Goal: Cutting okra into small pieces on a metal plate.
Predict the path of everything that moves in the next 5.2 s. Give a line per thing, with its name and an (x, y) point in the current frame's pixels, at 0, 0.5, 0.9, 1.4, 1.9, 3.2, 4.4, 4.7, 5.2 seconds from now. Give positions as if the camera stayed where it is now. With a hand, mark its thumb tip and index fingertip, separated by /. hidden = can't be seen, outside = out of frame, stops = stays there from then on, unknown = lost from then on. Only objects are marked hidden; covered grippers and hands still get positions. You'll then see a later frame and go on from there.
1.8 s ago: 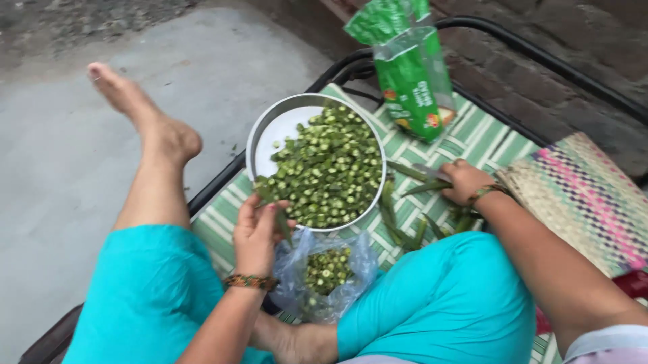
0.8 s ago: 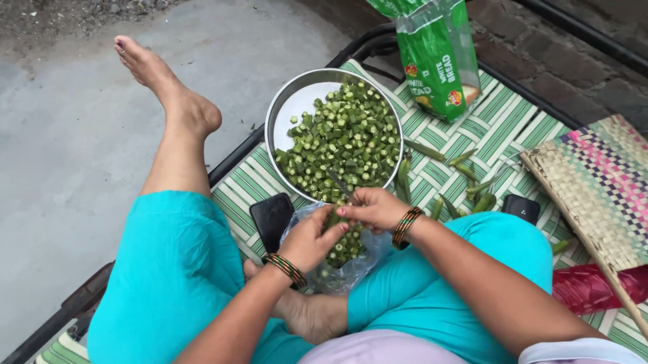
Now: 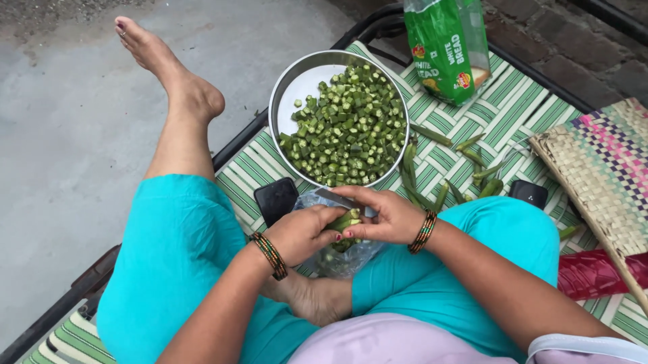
small knife with light blue handle: (342, 200) (342, 208) (365, 237) (337, 220) hidden (342, 136) (331, 117) (320, 101) (323, 106)
green okra pod: (342, 221) (328, 213) (303, 188) (326, 205) (317, 194) (305, 110) (302, 112) (305, 113) (307, 114)
green okra pod: (348, 224) (330, 217) (305, 198) (332, 218) (319, 200) (304, 102) (301, 98) (303, 98) (307, 98)
left hand: (337, 237)/(345, 214) (324, 224)/(320, 213) (302, 175)/(308, 175) (322, 192)/(327, 197) (313, 187)/(318, 189) (300, 112)/(293, 106) (299, 116)/(298, 113) (302, 116)/(305, 113) (303, 118)/(307, 113)
right hand: (348, 236)/(334, 189) (346, 221)/(334, 204) (347, 214)/(336, 205) (324, 238)/(326, 194) (334, 236)/(319, 213) (330, 103)/(317, 91) (318, 103)/(309, 92) (316, 108)/(312, 88) (315, 113)/(317, 92)

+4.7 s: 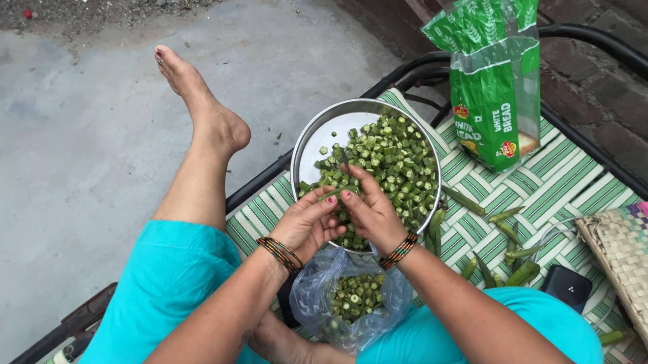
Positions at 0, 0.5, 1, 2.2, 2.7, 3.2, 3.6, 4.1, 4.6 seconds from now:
small knife with light blue handle: (352, 184) (354, 187) (355, 196) (344, 183) (329, 177) (391, 174) (441, 171) (507, 177) (523, 168)
green okra pod: (334, 194) (336, 196) (338, 193) (337, 193) (322, 184) hidden hidden hidden hidden
left hand: (331, 199)/(334, 192) (332, 200)/(336, 192) (330, 195)/(337, 196) (327, 195)/(339, 192) (322, 185)/(327, 175) (307, 188)/(315, 180) (344, 236)/(338, 215) (404, 232)/(395, 184) (446, 194)/(439, 159)
right hand: (346, 194)/(345, 166) (345, 197)/(350, 169) (347, 194)/(339, 175) (335, 202)/(342, 167) (334, 192)/(329, 172) (376, 171)/(368, 150) (433, 155)/(422, 148) (502, 167)/(486, 162) (518, 157)/(506, 153)

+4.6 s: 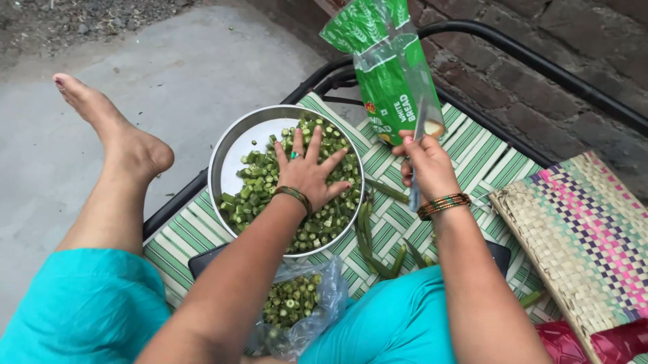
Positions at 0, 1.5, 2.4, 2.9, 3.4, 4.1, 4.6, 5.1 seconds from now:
small knife with light blue handle: (417, 150) (351, 205) (300, 223) (292, 253) (283, 245) (260, 258) (259, 259) (241, 271)
pair of green okra pods: (363, 231) (350, 242) (286, 256) (288, 262) (274, 280) (223, 285) (222, 296) (205, 315)
clear plastic bag of okra trimmings: (296, 304) (296, 304) (250, 299) (252, 290) (221, 314) (189, 339) stops
left hand: (350, 183)/(344, 150) (74, 97)/(54, 88) (243, 335)/(247, 313) (201, 316)/(206, 292) (219, 309)/(211, 289) (236, 273)/(244, 261) (238, 304)/(237, 277) (227, 311)/(232, 282)
right hand: (410, 139)/(402, 136) (347, 225)/(365, 217) (297, 250)/(302, 233) (295, 269)/(309, 254) (286, 273)/(300, 262) (249, 290)/(257, 275) (255, 292)/(257, 254) (239, 302)/(231, 254)

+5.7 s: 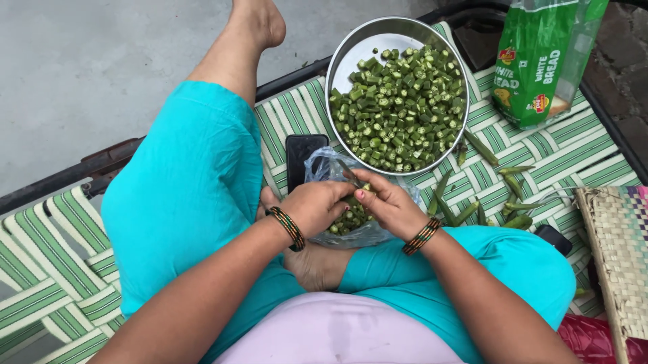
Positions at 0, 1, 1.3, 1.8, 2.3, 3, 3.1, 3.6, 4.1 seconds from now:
small knife with light blue handle: (354, 179) (351, 183) (347, 186) (356, 181) (356, 174) (360, 179) (360, 182) (356, 182) (386, 139)
pair of green okra pods: (356, 192) (345, 177) (340, 177) (345, 186) (348, 191) (327, 168) (323, 162) (318, 158) (354, 147)
left hand: (347, 207)/(355, 190) (338, 175)/(345, 173) (344, 182)/(342, 162) (347, 185)/(352, 182) (339, 177)/(341, 191) (315, 157)/(322, 163) (307, 150)/(317, 155) (298, 147)/(308, 150) (340, 134)/(351, 141)
right hand: (359, 194)/(351, 174) (350, 209)/(351, 172) (355, 202)/(349, 178) (353, 201)/(357, 170) (356, 196)/(352, 165) (360, 199)/(365, 165) (369, 190)/(365, 172) (365, 195)/(364, 175) (377, 156)/(383, 123)

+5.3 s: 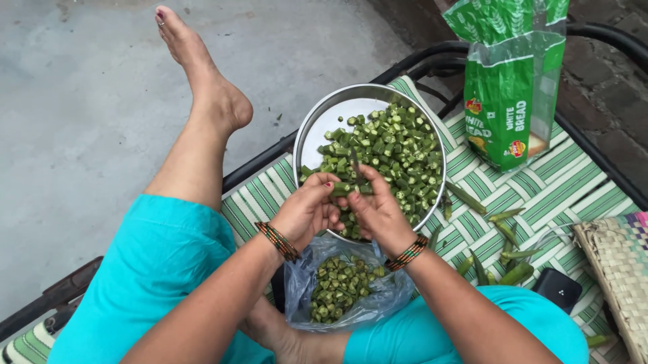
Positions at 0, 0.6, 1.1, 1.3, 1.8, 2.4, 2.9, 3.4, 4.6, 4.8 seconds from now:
small knife with light blue handle: (358, 180) (365, 239) (376, 201) (396, 203) (476, 192) (501, 276) hidden hidden (354, 264) (352, 264)
pair of long green okra pods: (466, 198) (466, 198) (466, 198) (466, 198) (460, 191) (442, 252) (469, 242) (356, 249) (324, 258) (327, 259)
left hand: (329, 184)/(338, 185) (341, 199)/(344, 189) (334, 195)/(344, 163) (335, 197)/(347, 169) (321, 208)/(330, 189) (311, 214)/(319, 200) (312, 218)/(320, 204) (358, 279)/(354, 248) (317, 245)/(335, 251) (318, 248)/(334, 255)
right hand: (355, 195)/(356, 169) (356, 193)/(342, 179) (384, 171)/(366, 153) (404, 153)/(382, 141) (463, 206)/(485, 195) (437, 286)/(459, 271) (463, 266)/(483, 255) (353, 278)/(353, 270) (365, 277)/(358, 248) (358, 291)/(351, 251)

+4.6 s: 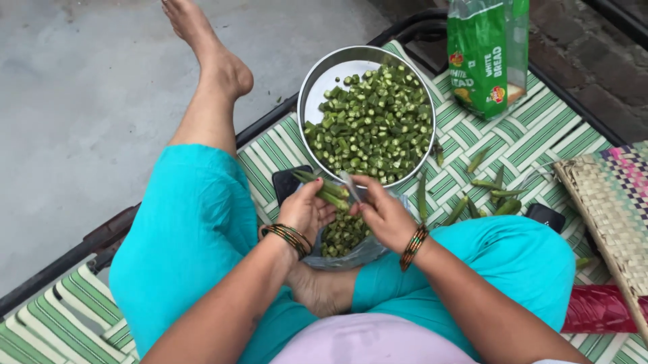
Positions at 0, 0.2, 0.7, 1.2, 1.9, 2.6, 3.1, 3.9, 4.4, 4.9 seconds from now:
small knife with light blue handle: (353, 190) (352, 188) (341, 189) (354, 201) (369, 215) (356, 204) (345, 204) (374, 105) (367, 135) (365, 142)
pair of long green okra pods: (326, 190) (330, 189) (338, 203) (320, 183) (339, 201) (316, 181) (312, 174) (335, 109) (340, 107) (335, 114)
left hand: (319, 178)/(336, 184) (320, 179)/(335, 185) (336, 191)/(351, 198) (317, 173)/(333, 182) (332, 210)/(332, 194) (314, 191)/(312, 178) (312, 183)/(306, 167) (331, 124)/(326, 112) (336, 124)/(335, 108) (323, 123)/(326, 121)
right hand: (364, 201)/(356, 175) (358, 209)/(350, 178) (341, 227)/(338, 183) (337, 236)/(326, 213) (355, 215)/(362, 182) (344, 235)/(351, 181) (345, 233)/(342, 189) (356, 124)/(369, 88) (361, 104)/(351, 92) (359, 106)/(345, 96)

